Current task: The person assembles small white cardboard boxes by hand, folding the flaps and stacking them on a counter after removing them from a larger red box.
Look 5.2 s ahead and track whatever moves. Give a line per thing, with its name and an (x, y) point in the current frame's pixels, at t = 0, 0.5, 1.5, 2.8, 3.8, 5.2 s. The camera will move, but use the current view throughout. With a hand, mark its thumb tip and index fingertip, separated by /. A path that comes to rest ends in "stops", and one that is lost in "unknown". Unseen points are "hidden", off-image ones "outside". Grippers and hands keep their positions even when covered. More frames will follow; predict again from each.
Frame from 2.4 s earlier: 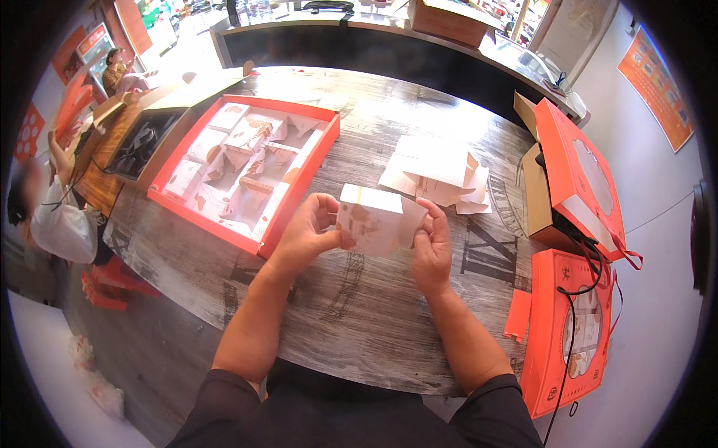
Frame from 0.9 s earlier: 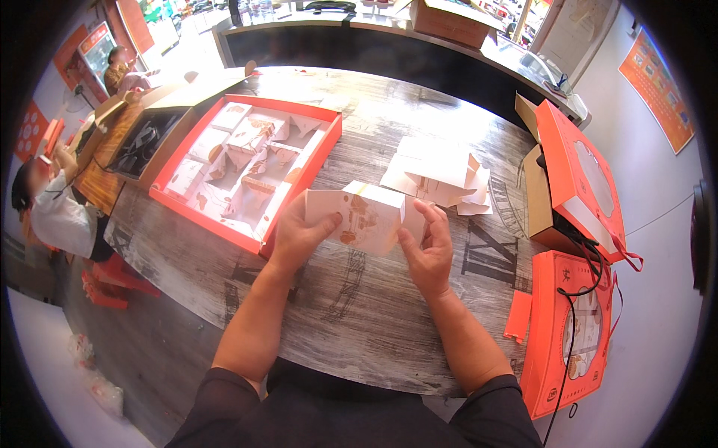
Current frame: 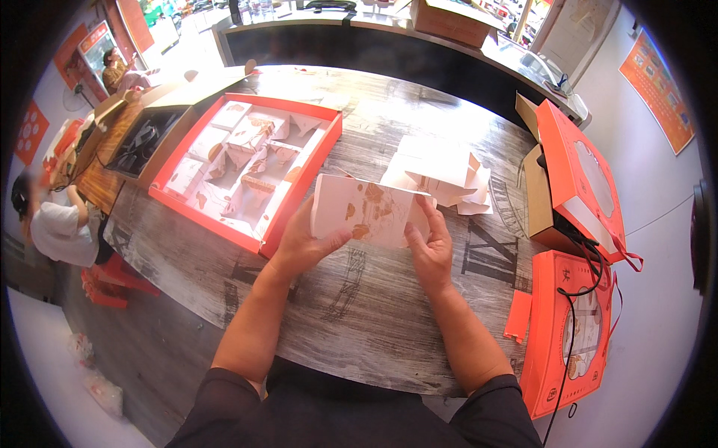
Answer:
white box with gold patches: (368, 212) (368, 207) (365, 207) (351, 162) stops
white box with gold stripes: (248, 134) (248, 134) (248, 134) (248, 134) (248, 134) (252, 106)
left hand: (351, 234)/(341, 191) (346, 216)/(335, 185) (349, 219)/(353, 207) (336, 206)/(326, 184) (364, 228)/(355, 187) (250, 115)/(229, 109)
right hand: (407, 224)/(418, 197) (403, 229)/(426, 199) (388, 238)/(390, 244) (405, 224)/(413, 200) (386, 240)/(389, 233) (379, 246)/(381, 238)

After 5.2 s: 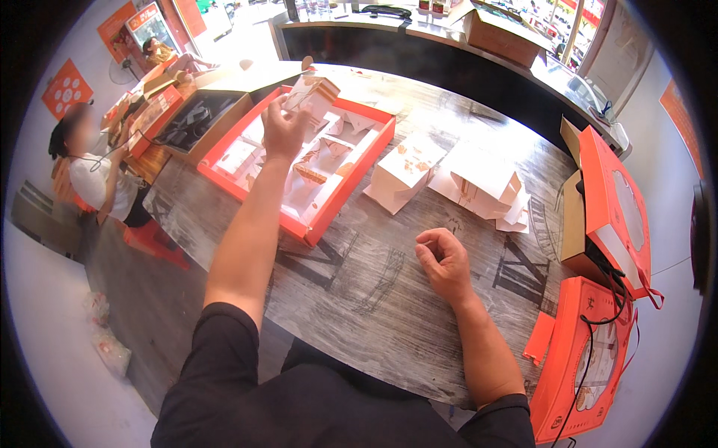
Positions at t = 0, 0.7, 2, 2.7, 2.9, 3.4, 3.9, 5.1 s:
white box with gold stripes: (311, 100) (411, 229) (417, 222) (410, 211) (414, 211) (419, 213) (426, 217) (412, 213)
left hand: (308, 107)/(287, 99) (386, 206)/(400, 214) (396, 218)/(394, 192) (389, 206)/(390, 194) (394, 214)/(391, 199) (396, 221)/(394, 202) (399, 229)/(398, 206) (389, 216)/(385, 207)
right hand: (418, 249)/(421, 242) (428, 247)/(443, 215) (450, 243)/(462, 208) (442, 240)/(447, 216) (432, 243)/(442, 217) (437, 238)/(446, 224) (438, 239)/(454, 211) (431, 244)/(443, 222)

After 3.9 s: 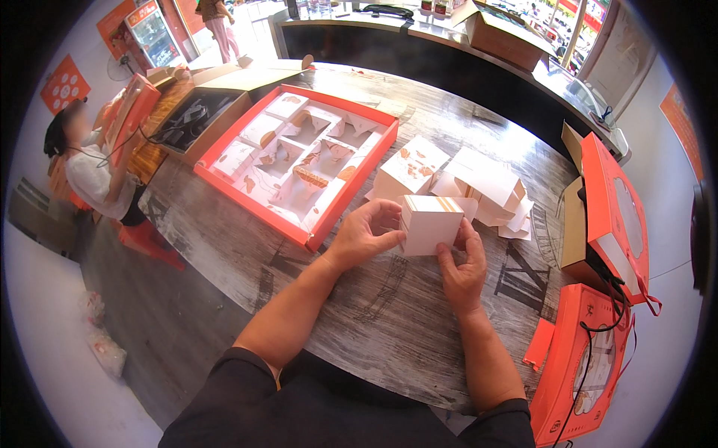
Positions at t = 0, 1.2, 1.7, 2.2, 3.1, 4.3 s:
white box with gold stripes: (431, 225) (417, 220) (420, 220) (423, 220) (422, 221) (429, 212)
left hand: (402, 236)/(401, 212) (392, 222)/(387, 213) (398, 236)/(393, 193) (400, 244)/(404, 192) (399, 223)/(394, 193) (401, 228)/(404, 216)
right hand: (441, 246)/(458, 218) (434, 252)/(447, 229) (436, 250)/(462, 217) (438, 249)/(474, 216) (447, 245)/(451, 237) (445, 244)/(442, 248)

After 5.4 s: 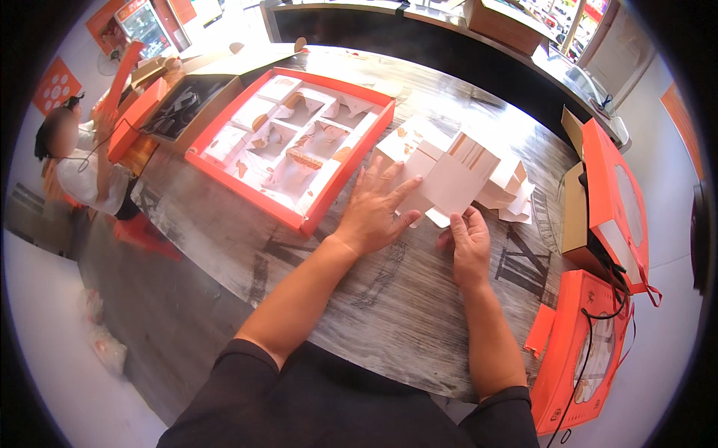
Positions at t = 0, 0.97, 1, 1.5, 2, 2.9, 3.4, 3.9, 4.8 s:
white box with gold stripes: (450, 179) (433, 143) stops
white box with round gold emblem: (226, 143) (226, 143) (226, 143) (232, 137) (226, 140) (424, 199) (429, 209) stops
left hand: (420, 215)/(419, 178) (424, 164)/(407, 134) (416, 154)/(400, 125) (245, 149)/(223, 128) (224, 145)/(210, 118) (395, 222)/(407, 167) (396, 229)/(427, 192) (398, 215)/(399, 192) (398, 219)/(388, 200)
right hand: (455, 213)/(449, 205) (441, 224)/(456, 197) (441, 224)/(455, 198) (432, 227)/(445, 201) (430, 229)/(440, 204) (429, 229)/(443, 205) (433, 232)/(441, 215) (430, 240)/(446, 219) (436, 232)/(442, 219)

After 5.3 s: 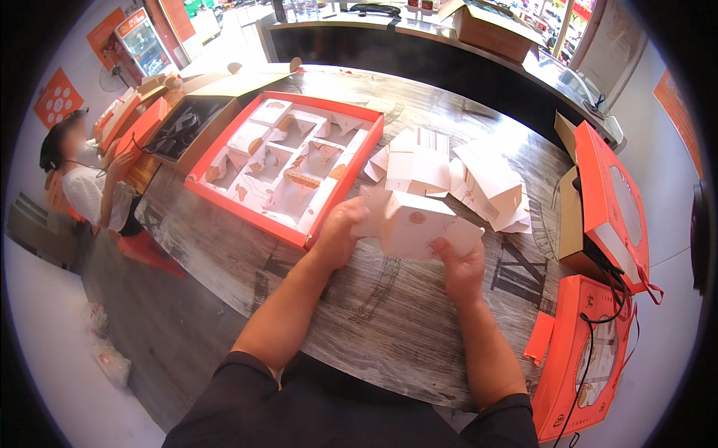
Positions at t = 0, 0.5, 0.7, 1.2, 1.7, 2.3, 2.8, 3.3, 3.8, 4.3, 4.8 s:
white box with round gold emblem: (416, 225) (415, 222) (413, 222) (420, 222) (402, 225) (389, 231) (406, 217) (428, 201) (427, 200) (426, 177) (426, 177)
white box with gold semicircle: (248, 138) (248, 138) (248, 138) (248, 138) (248, 138) (248, 138) (248, 138) (248, 138) (248, 138) (247, 138) (243, 108)
left hand: (370, 210)/(382, 202) (350, 191)/(377, 190) (373, 207)/(388, 200) (377, 211)/(395, 203) (368, 215)/(370, 212) (360, 217)/(371, 209) (385, 219)/(385, 210) (370, 204)/(347, 171) (313, 157)/(296, 133) (259, 147)/(231, 134) (232, 113)/(220, 110)
right hand: (436, 241)/(440, 230) (440, 240)/(446, 223) (440, 239)/(449, 222) (430, 245)/(454, 213) (424, 249)/(445, 216) (427, 252)/(426, 241) (433, 241)/(433, 232) (435, 242)/(438, 224) (423, 250)/(439, 221) stops

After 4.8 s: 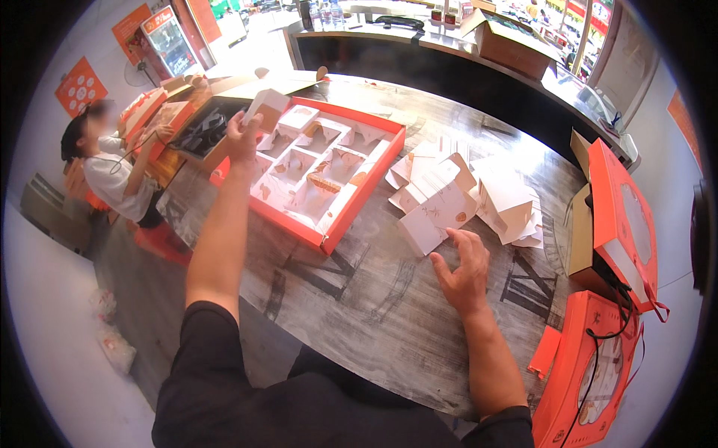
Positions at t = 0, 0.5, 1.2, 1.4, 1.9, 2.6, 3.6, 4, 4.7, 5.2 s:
white box with gold semicircle: (266, 112) (416, 213) (418, 240) (416, 242) (427, 232) (426, 240) (426, 229) (419, 227) (411, 230) (410, 235)
left hand: (255, 116)/(243, 113) (391, 238)/(394, 183) (394, 261)/(417, 219) (397, 263)/(421, 220) (404, 246)/(400, 218) (400, 251)/(404, 223) (401, 255)/(401, 212) (399, 255)/(404, 219) (399, 262)/(400, 215) (395, 257)/(398, 223)
right hand: (434, 256)/(449, 231) (446, 250)/(452, 227) (442, 256)/(447, 224) (440, 263)/(449, 221) (451, 255)/(466, 218) (461, 254)/(476, 219) (459, 249)/(458, 239) (460, 243)/(462, 233) (458, 243)/(456, 238) (466, 243)/(463, 232)

